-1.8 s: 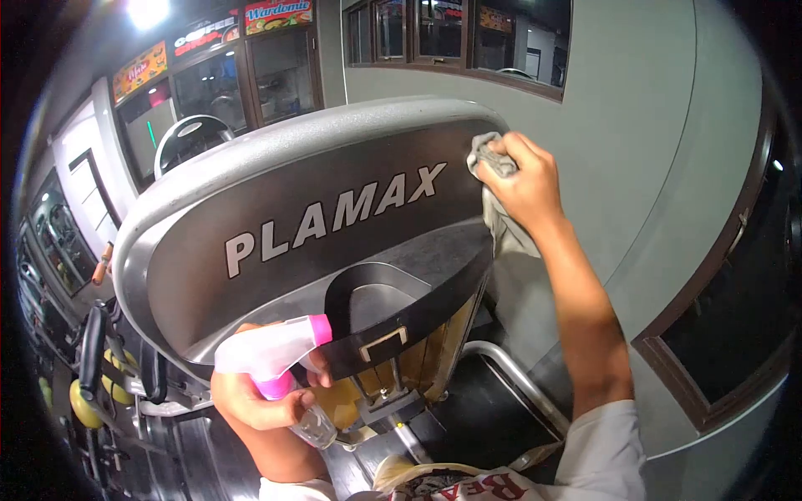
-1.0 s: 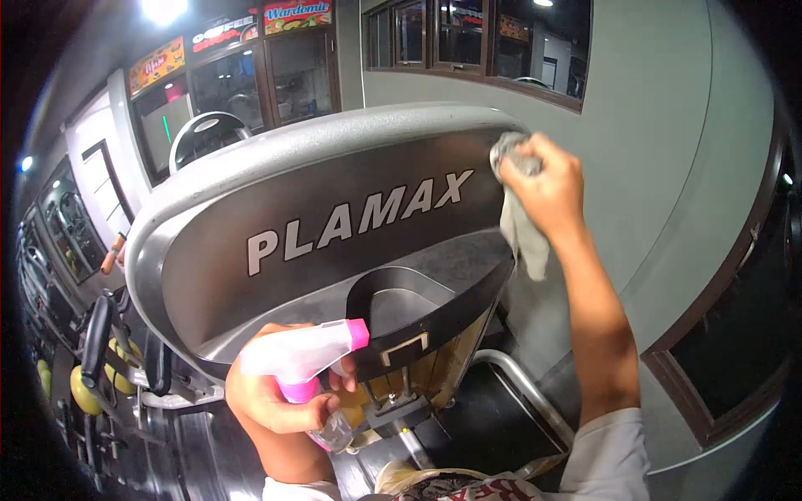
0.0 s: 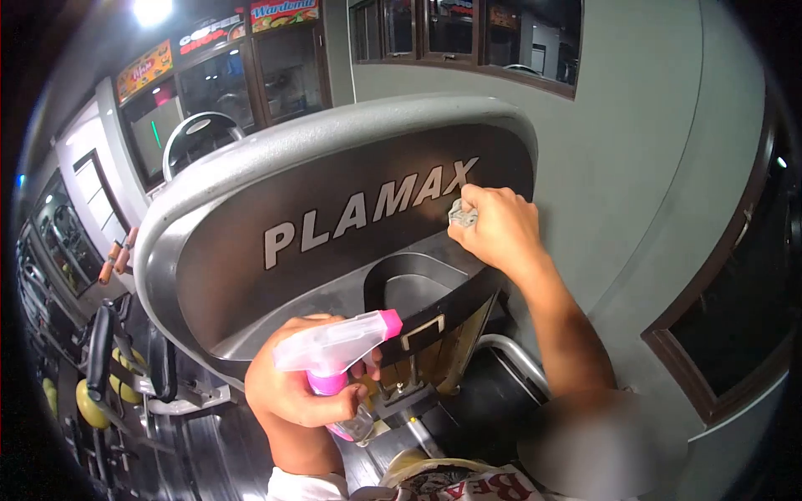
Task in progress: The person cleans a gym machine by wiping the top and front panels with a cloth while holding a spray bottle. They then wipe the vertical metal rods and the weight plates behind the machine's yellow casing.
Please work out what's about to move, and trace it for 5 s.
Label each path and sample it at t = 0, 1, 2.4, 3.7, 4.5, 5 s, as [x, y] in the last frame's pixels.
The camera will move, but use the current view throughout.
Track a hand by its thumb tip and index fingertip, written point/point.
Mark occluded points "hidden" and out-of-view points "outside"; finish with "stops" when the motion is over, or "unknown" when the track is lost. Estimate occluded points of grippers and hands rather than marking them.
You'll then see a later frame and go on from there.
clear spray bottle with pink nozzle: [333, 382] [345, 379] [356, 379] [361, 379] [226, 367] [231, 374]
gray cleaning cloth: [464, 215] [513, 180] [507, 171] [456, 216] [441, 231] [439, 233]
left hand: [355, 393]/[368, 361] [365, 392]/[373, 360] [375, 395]/[376, 361] [380, 391]/[388, 360] [250, 380]/[254, 337] [255, 386]/[267, 330]
right hand: [457, 227]/[468, 210] [507, 153]/[522, 155] [509, 136]/[519, 126] [456, 222]/[459, 201] [441, 237]/[442, 228] [450, 236]/[455, 229]

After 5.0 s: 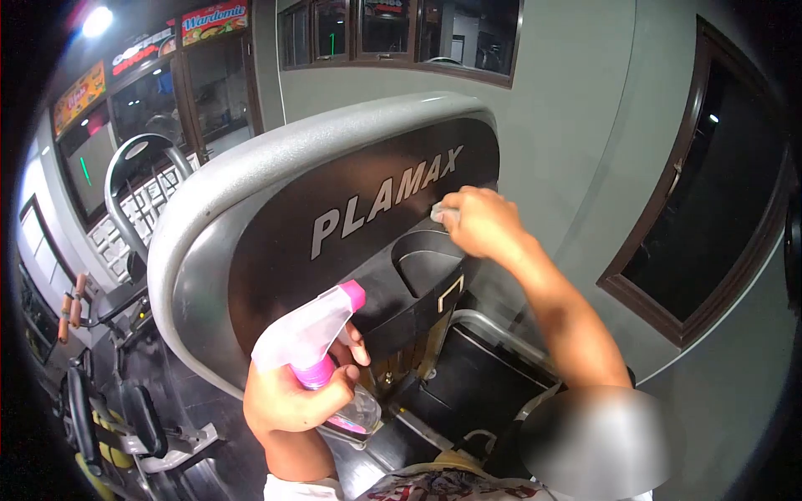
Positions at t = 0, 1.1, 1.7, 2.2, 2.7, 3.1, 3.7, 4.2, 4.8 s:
clear spray bottle with pink nozzle: [318, 371] [328, 371] [332, 369] [315, 366] [240, 418] [229, 409] [228, 410] [223, 413] [231, 414]
gray cleaning cloth: [440, 212] [450, 188] [428, 212] [423, 226] [363, 268] [338, 280] [311, 310] [367, 279] [449, 326]
left hand: [346, 374]/[352, 310] [355, 371]/[362, 327] [358, 373]/[367, 318] [346, 364]/[345, 312] [267, 425]/[252, 378] [249, 412]/[228, 370] [248, 416]/[231, 374] [245, 420]/[230, 377] [253, 415]/[230, 372]
right hand: [452, 212]/[450, 207] [457, 206]/[458, 201] [444, 221]/[443, 212] [424, 220]/[428, 215] [369, 272]/[378, 269] [348, 286]/[358, 285] [341, 313]/[341, 314] [366, 289]/[380, 290] [453, 322]/[459, 306]

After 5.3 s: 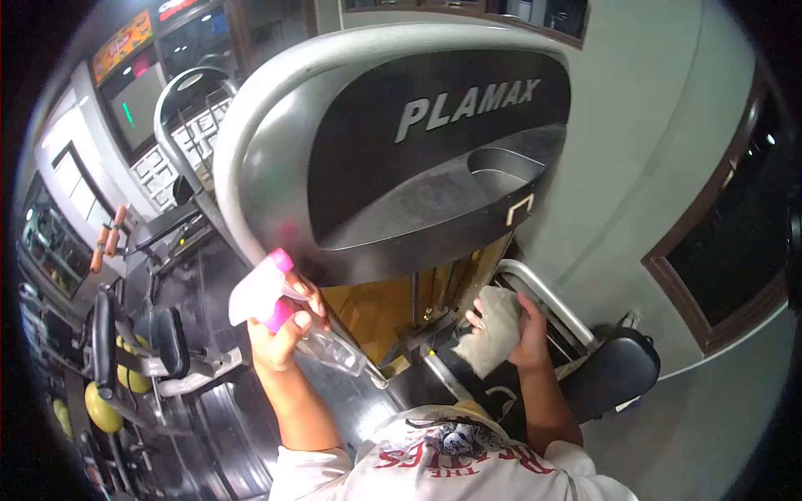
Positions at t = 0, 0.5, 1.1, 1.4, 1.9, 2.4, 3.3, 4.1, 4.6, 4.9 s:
clear spray bottle with pink nozzle: [286, 319] [298, 369] [298, 419] [281, 438] [303, 451] [276, 358] [260, 308] stops
gray cleaning cloth: [491, 328] [528, 248] [379, 280] [364, 280] [343, 284] [432, 255] [339, 284] [298, 269] [292, 299] [375, 274]
left hand: [305, 318]/[297, 283] [315, 353]/[300, 335] [316, 401]/[311, 404] [292, 419]/[283, 422] [318, 435]/[305, 429] [298, 353]/[288, 342] [277, 315]/[281, 313] stops
right hand: [526, 286]/[493, 288] [537, 236]/[553, 218] [382, 296]/[371, 275] [384, 300]/[364, 277] [348, 304]/[330, 273] [418, 262]/[428, 236] [329, 285]/[333, 265] [295, 280]/[284, 255] [295, 309]/[284, 282] [356, 273]/[371, 262]

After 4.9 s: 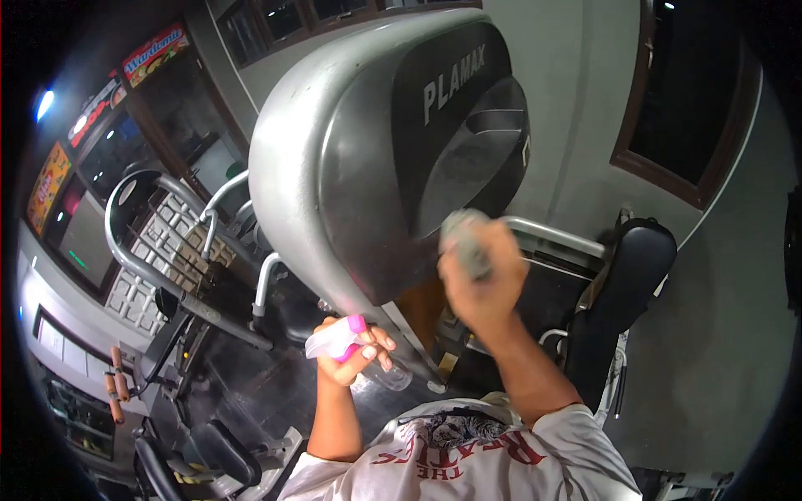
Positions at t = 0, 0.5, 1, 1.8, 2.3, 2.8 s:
clear spray bottle with pink nozzle: [353, 351] [352, 350] [356, 349] [329, 347] [352, 338] [408, 342]
gray cleaning cloth: [466, 242] [435, 271] [509, 202] [517, 161] [537, 143] [531, 144]
left hand: [370, 346]/[370, 341] [370, 348]/[366, 339] [369, 346]/[364, 343] [361, 328]/[347, 321] [387, 332]/[367, 322] [419, 341]/[390, 325]
right hand: [444, 252]/[459, 232] [433, 277]/[442, 262] [491, 207]/[503, 195] [506, 177]/[518, 164] [524, 143]/[533, 140] [524, 156]/[532, 144]

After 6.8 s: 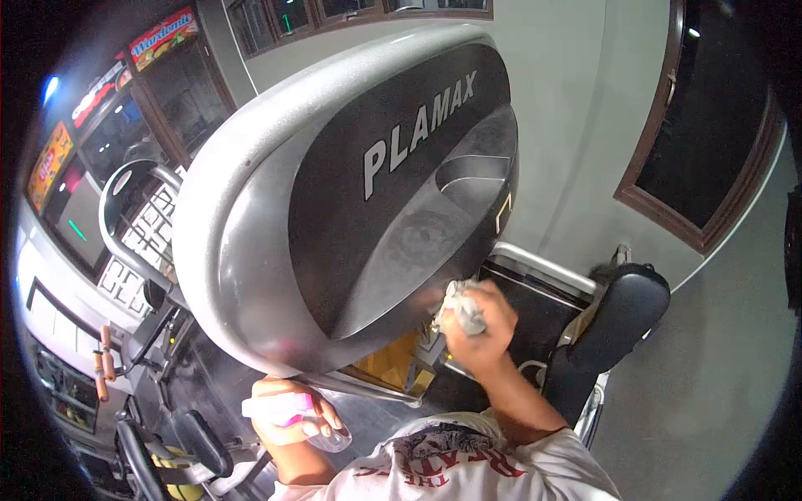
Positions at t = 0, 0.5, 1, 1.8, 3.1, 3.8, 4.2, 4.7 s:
clear spray bottle with pink nozzle: hidden hidden hidden [515, 321] [548, 196] [542, 202] stops
gray cleaning cloth: [462, 308] [463, 288] [515, 214] [536, 152] [532, 138] [529, 161] [528, 174] [532, 149]
right hand: [449, 299]/[465, 286] [440, 287]/[457, 275] [487, 223]/[494, 216] [518, 163]/[522, 162] [515, 151]/[524, 149] [526, 167]/[531, 162] [525, 179]/[531, 170] [524, 156]/[528, 154]

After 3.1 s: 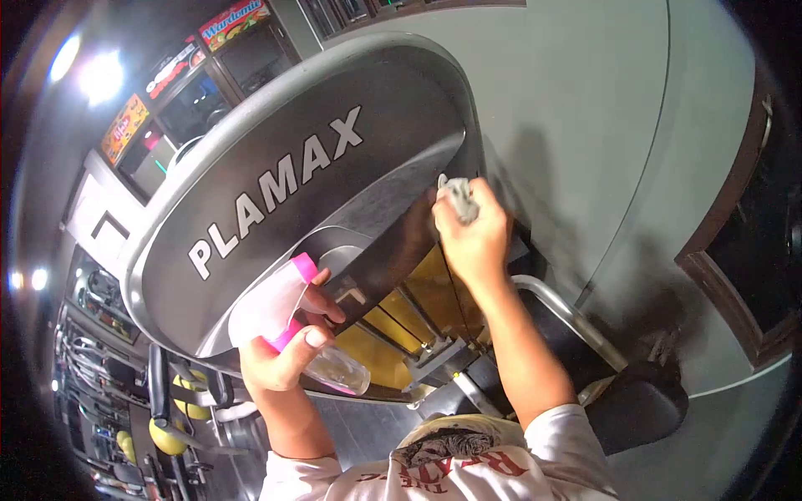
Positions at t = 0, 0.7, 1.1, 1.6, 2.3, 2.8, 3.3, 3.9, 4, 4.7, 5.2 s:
gray cleaning cloth: [457, 199] [417, 243] [416, 260] [453, 216] [418, 282] [425, 280] [453, 253] [490, 175] [480, 208] [494, 129] [486, 143]
left hand: [319, 334]/[314, 269] [324, 337]/[311, 263] [322, 336]/[310, 267] [321, 337]/[309, 264] [319, 341]/[315, 286] [316, 342]/[319, 297] [312, 337]/[316, 298] [313, 335]/[305, 291] [312, 333]/[304, 288] [305, 348]/[301, 305] [309, 350]/[303, 302]
right hand: [418, 221]/[435, 217] [410, 251]/[418, 245] [412, 266]/[418, 257] [433, 227]/[444, 223] [415, 275]/[422, 270] [417, 268]/[430, 262] [441, 251]/[446, 246] [476, 168]/[479, 176] [469, 186]/[472, 193] [481, 132]/[485, 135] [476, 139]/[479, 140]

